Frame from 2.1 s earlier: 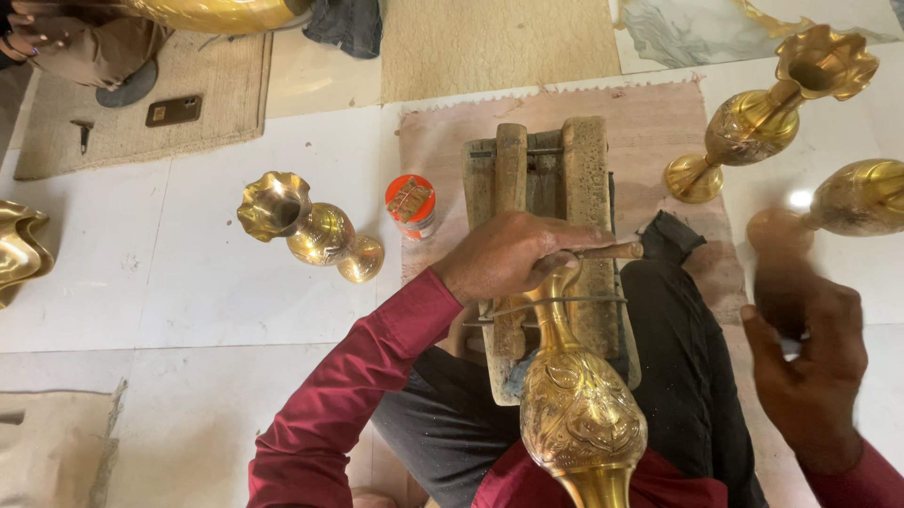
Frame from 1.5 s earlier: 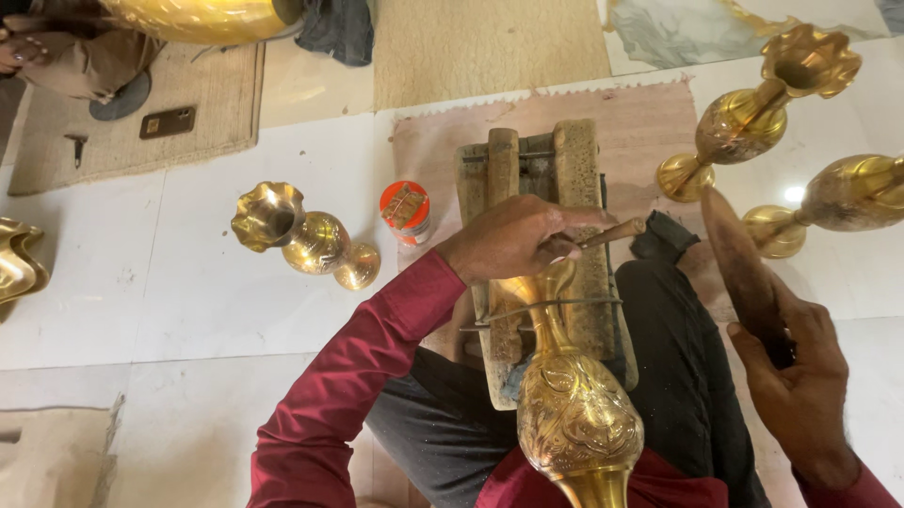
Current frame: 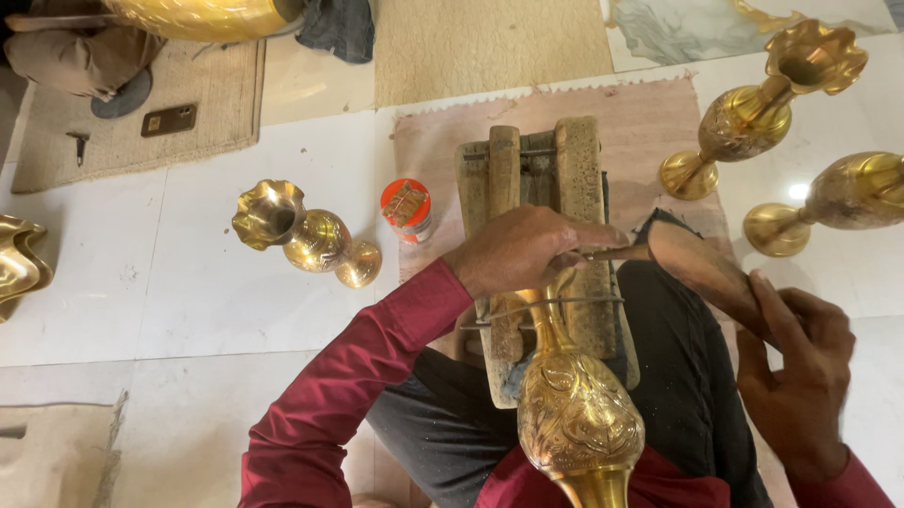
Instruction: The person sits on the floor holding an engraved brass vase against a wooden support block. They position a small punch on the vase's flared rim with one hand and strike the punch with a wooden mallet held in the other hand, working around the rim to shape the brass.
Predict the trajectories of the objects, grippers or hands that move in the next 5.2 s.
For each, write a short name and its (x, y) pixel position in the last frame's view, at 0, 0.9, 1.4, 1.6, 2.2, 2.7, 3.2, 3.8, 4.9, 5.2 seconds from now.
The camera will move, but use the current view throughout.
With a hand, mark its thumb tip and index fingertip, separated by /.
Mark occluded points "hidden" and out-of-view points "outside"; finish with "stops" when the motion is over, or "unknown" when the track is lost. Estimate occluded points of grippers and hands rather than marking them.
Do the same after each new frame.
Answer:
wooden mallet stick: (718, 282) (721, 280) (678, 161) (637, 164) (599, 158) (601, 167) (662, 93) (616, 160) (589, 128) (608, 93)
small metal punch: (610, 254) (544, 205) (546, 220) (546, 217) (551, 213) (553, 215) (556, 211) (559, 211) (540, 214) (540, 214)
left hand: (582, 268)/(625, 235) (550, 234)/(551, 183) (552, 248)/(544, 197) (552, 243)/(541, 196) (553, 239)/(546, 191) (553, 240)/(553, 192) (551, 244)/(552, 188) (552, 243)/(557, 188) (542, 240)/(534, 194) (546, 240)/(537, 199)
right hand: (749, 337)/(760, 295) (709, 333)/(714, 301) (699, 231)/(722, 181) (707, 207)/(724, 181) (656, 191)/(647, 156) (667, 193)/(659, 168) (666, 177)/(671, 159) (667, 199)/(673, 184) (620, 176)/(621, 164) (628, 154)/(632, 143)

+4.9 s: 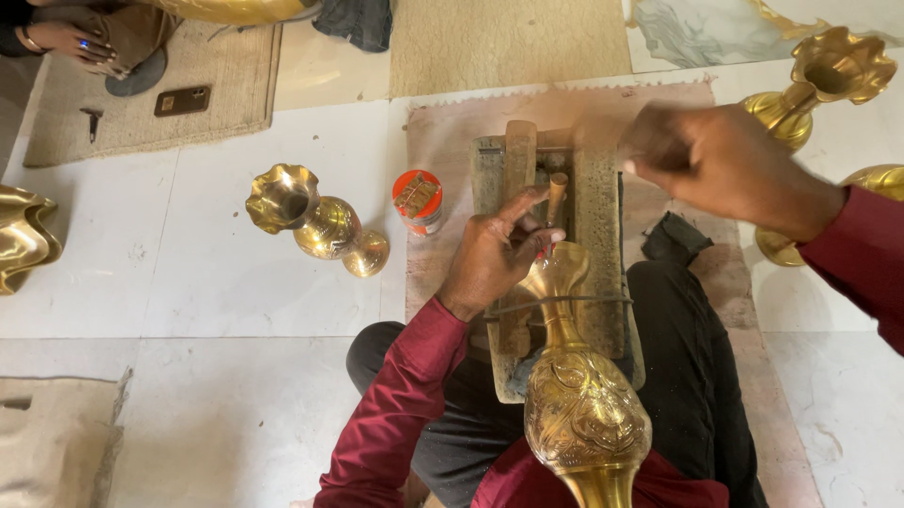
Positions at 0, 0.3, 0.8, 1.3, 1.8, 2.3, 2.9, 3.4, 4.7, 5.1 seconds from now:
wooden mallet stick: (607, 127) (629, 93) (659, 71) (710, 69) (611, 164) (627, 156) (595, 161) (614, 140) (587, 141) (564, 143)
small metal punch: (554, 212) (553, 212) (557, 209) (552, 210) (552, 216) (553, 215) (529, 224) (532, 219) (510, 236) (511, 236)
left hand: (554, 238)/(549, 191) (558, 237)/(551, 196) (558, 238)/(554, 187) (558, 239)/(549, 190) (557, 238)/(549, 190) (554, 239)/(549, 190) (540, 242)/(526, 201) (542, 243)/(533, 194) (524, 250)/(506, 211) (524, 250)/(509, 216)
right hand: (637, 177)/(637, 165) (646, 155)/(651, 144) (643, 161)/(642, 159) (657, 148)/(681, 164) (663, 182)/(657, 159) (703, 182)/(699, 148) (684, 183)/(626, 131) (697, 178)/(646, 122) (657, 187)/(620, 113) (648, 183)/(593, 116)

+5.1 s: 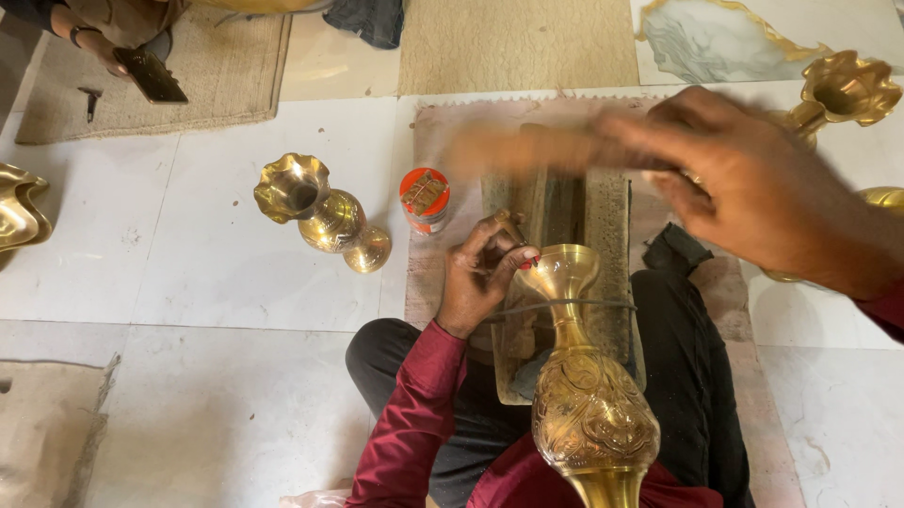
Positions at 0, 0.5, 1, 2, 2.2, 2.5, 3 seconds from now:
wooden mallet stick: (579, 148) (615, 90) (605, 132) (672, 237) (743, 198) (676, 238) (701, 232)
small metal punch: (518, 238) (519, 239) (518, 239) (559, 268) (565, 262) (560, 269) (572, 264)
left hand: (531, 253)/(517, 219) (529, 254)/(520, 216) (530, 254)/(522, 224) (542, 276)/(559, 252) (536, 274)/(560, 248) stops
right hand: (660, 192)/(609, 122) (654, 180)/(633, 94) (666, 196)/(635, 110) (745, 251)/(724, 200) (744, 256)/(768, 175) (755, 260)/(724, 216) (771, 253)/(764, 207)

